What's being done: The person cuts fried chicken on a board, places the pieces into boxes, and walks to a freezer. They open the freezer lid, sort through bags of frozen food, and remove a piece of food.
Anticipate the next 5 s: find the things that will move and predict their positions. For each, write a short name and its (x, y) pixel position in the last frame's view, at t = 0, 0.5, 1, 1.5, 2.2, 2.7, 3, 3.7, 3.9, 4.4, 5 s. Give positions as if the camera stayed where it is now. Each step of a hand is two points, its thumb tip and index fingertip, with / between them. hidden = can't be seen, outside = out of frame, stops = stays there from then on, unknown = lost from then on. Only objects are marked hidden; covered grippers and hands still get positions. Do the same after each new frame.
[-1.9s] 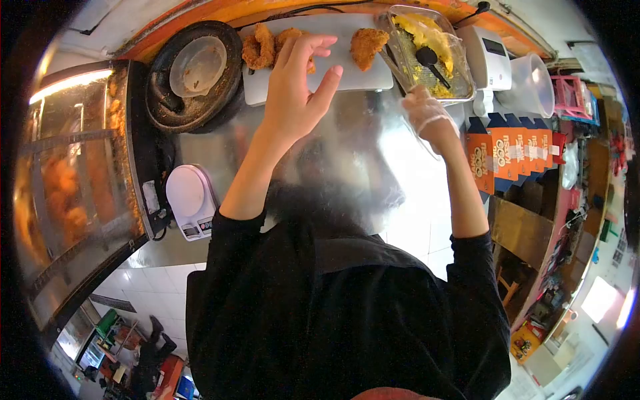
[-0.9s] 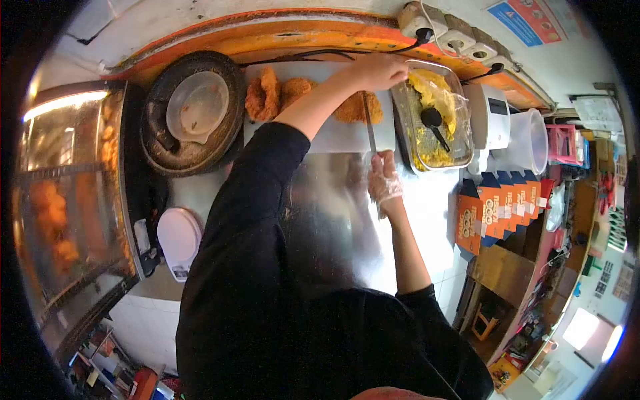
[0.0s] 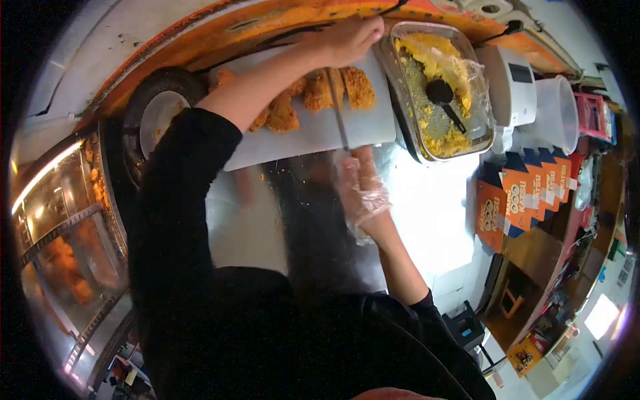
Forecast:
kitchen knife with cream handle: (340, 122) (367, 120) (387, 121) (388, 131) (340, 218) stops
breaded fried chicken cutlet: (338, 90) (338, 90) (338, 90) (338, 90) (333, 81) (327, 88) (338, 92) (418, 135) (547, 230) hidden hidden
curved breaded fried chicken cutlet: (284, 110) (284, 110) (284, 110) (284, 110) (284, 110) (284, 110) (284, 110) hidden hidden hidden (272, 96)
left hand: (378, 32)/(373, 34) (398, 36)/(397, 38) (408, 29)/(403, 30) (415, 19)/(409, 25) (249, 225)/(251, 224) (243, 213)/(245, 212) (244, 217)/(246, 215) (273, 244)/(272, 237) (320, 248)/(320, 242) (353, 254)/(351, 252) (246, 275)/(247, 275)
right hand: (344, 152)/(345, 151) (375, 150)/(375, 149) (401, 148)/(400, 151) (398, 162)/(402, 154) (328, 94)/(373, 59) (308, 90)/(326, 80) (317, 94)/(336, 79) (426, 174)/(434, 134) (537, 238)/(543, 211) (498, 191)/(494, 178) (269, 111)/(245, 66)

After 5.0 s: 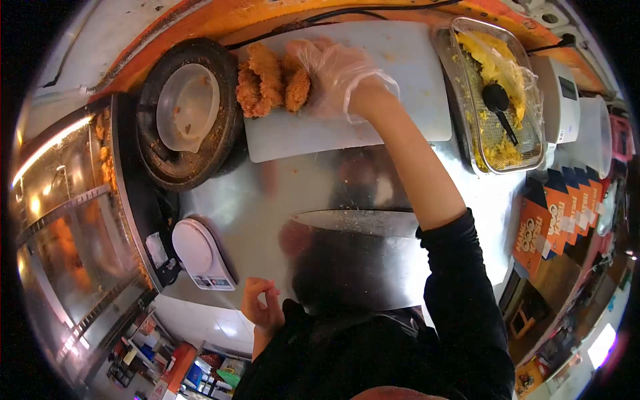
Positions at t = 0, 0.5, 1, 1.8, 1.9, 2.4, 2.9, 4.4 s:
kitchen knife with cream handle: (375, 223) (375, 223) (411, 211) (412, 112) (406, 113) (403, 106) (413, 108) (345, 123)
curved breaded fried chicken cutlet: (318, 78) (399, 91) stops
left hand: (268, 284)/(270, 284) (261, 260)/(263, 259) (288, 198)/(288, 191) (454, 18)/(457, 19) (443, 30)/(447, 29) (426, 24)/(432, 20) (443, 9)/(447, 7) (413, 39)/(420, 37)
right hand: (314, 95)/(290, 39) (378, 145)/(425, 86) (441, 263)/(448, 247) (433, 151)/(420, 174) (419, 143)/(418, 155) (417, 138)/(414, 150) (432, 153)/(420, 162) (341, 154)/(335, 168)

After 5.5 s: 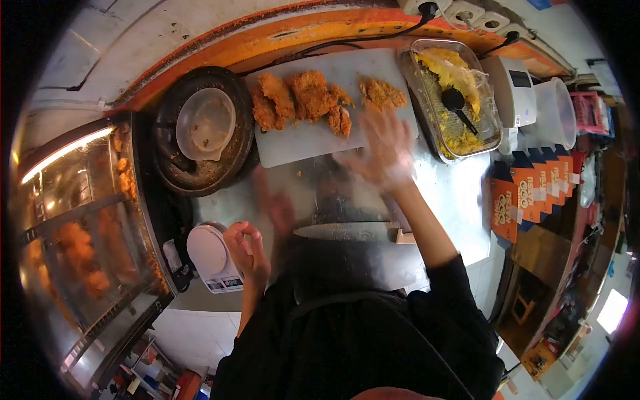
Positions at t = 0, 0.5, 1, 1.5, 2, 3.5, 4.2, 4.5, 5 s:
curved breaded fried chicken cutlet: (372, 98) (368, 97) (371, 102) (450, 134) (567, 199) hidden (550, 189) stops
left hand: (255, 230)/(244, 221) (245, 228)/(234, 221) (255, 238)/(245, 228) (352, 251)/(343, 244) (442, 241)/(441, 238) (473, 223)/(480, 213) (529, 188)/(533, 183) stops
right hand: (350, 151)/(365, 111) (351, 117)/(363, 84) (349, 106)/(358, 84) (442, 124)/(436, 115) (564, 194)/(559, 187) (531, 178)/(527, 172) (538, 183)/(543, 178) (536, 184)/(542, 179) (541, 191)/(544, 187)

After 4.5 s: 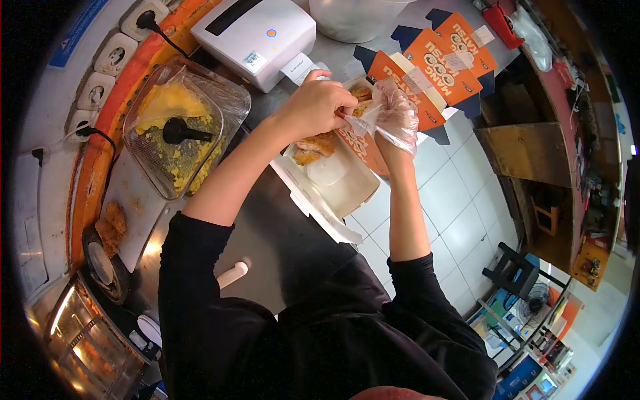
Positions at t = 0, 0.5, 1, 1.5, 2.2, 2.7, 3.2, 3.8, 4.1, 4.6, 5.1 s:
kitchen knife with cream handle: (227, 277) (227, 277) (227, 277) (227, 277) (227, 277) (220, 276) (156, 208) (135, 220) (136, 222) (137, 212) (159, 195)
left hand: (346, 121)/(339, 113) (344, 115)/(341, 112) (354, 115)/(353, 115) (108, 214)/(99, 196) (159, 339)/(160, 339) (102, 305)/(101, 303) (118, 174)/(121, 168) (99, 177)/(100, 171) (103, 174)/(104, 171) (101, 164)/(101, 161) (51, 240)/(51, 233)
right hand: (372, 100)/(379, 85) (391, 102)/(394, 91) (460, 140)/(449, 123) (197, 309)/(183, 258) (132, 228)/(107, 228) (237, 287)/(234, 275) (149, 235)/(168, 240) (128, 245)/(147, 243) (132, 241)/(146, 241) (131, 234)/(149, 233) (161, 224)/(180, 222)

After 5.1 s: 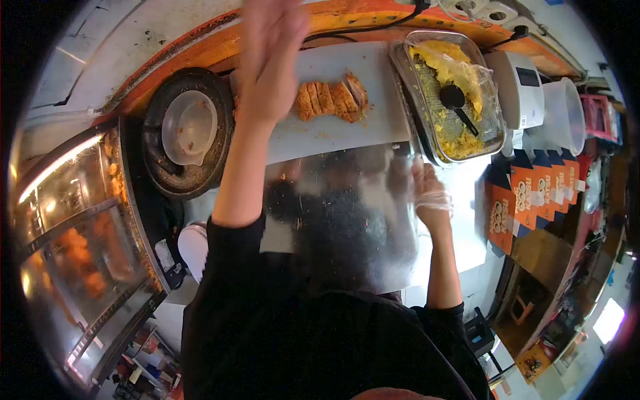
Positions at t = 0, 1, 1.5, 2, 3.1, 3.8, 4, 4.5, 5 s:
kitchen knife with cream handle: (409, 130) (406, 165) stops
breaded fried chicken cutlet: (332, 100) (332, 115) (556, 258) (536, 176) (536, 170) (539, 175) (542, 177) (537, 173) (539, 172)
left hand: (296, 5)/outside (278, 259)/(277, 256) (429, 249)/(429, 245) (506, 242)/(507, 239) (465, 260)/(466, 256) (467, 242)/(469, 238) (472, 237)/(472, 232) (467, 237)/(468, 228) (473, 233)/(470, 229)
right hand: (415, 164)/(418, 172) (316, 125)/(333, 102) (558, 264)/(557, 246) (540, 183)/(542, 170) (537, 176)/(544, 171) (547, 182)/(548, 175) (552, 182)/(552, 176) (545, 172)/(547, 167) (542, 188)/(549, 180)

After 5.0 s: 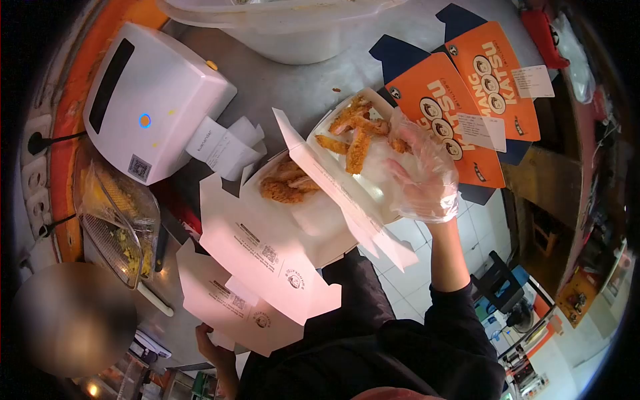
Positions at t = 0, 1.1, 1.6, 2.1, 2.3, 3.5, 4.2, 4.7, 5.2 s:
kitchen knife with cream handle: (144, 290) (144, 290) (144, 290) (144, 290) (128, 254) (113, 284) (107, 266) (130, 307) (130, 306)
breaded fried chicken cutlet: (95, 278) (95, 278) (96, 261) (109, 265) (108, 259) (108, 259) (108, 259) (108, 259) (109, 267)
left hand: (226, 322)/(211, 323) (181, 350)/(174, 352) (151, 357)/(146, 357) (129, 346)/(124, 344) (105, 335)/(100, 332) (75, 254)/(76, 247) (65, 236)/(70, 232) (84, 346)/(81, 340) (117, 343)/(119, 339)
right hand: (397, 158)/(402, 128) outside/(285, 395) (93, 280)/(93, 265) (109, 291)/(97, 284) (155, 284)/(151, 272) (117, 301)/(134, 299) (108, 283)/(130, 280) (140, 319)/(129, 305) (103, 286)/(99, 270)

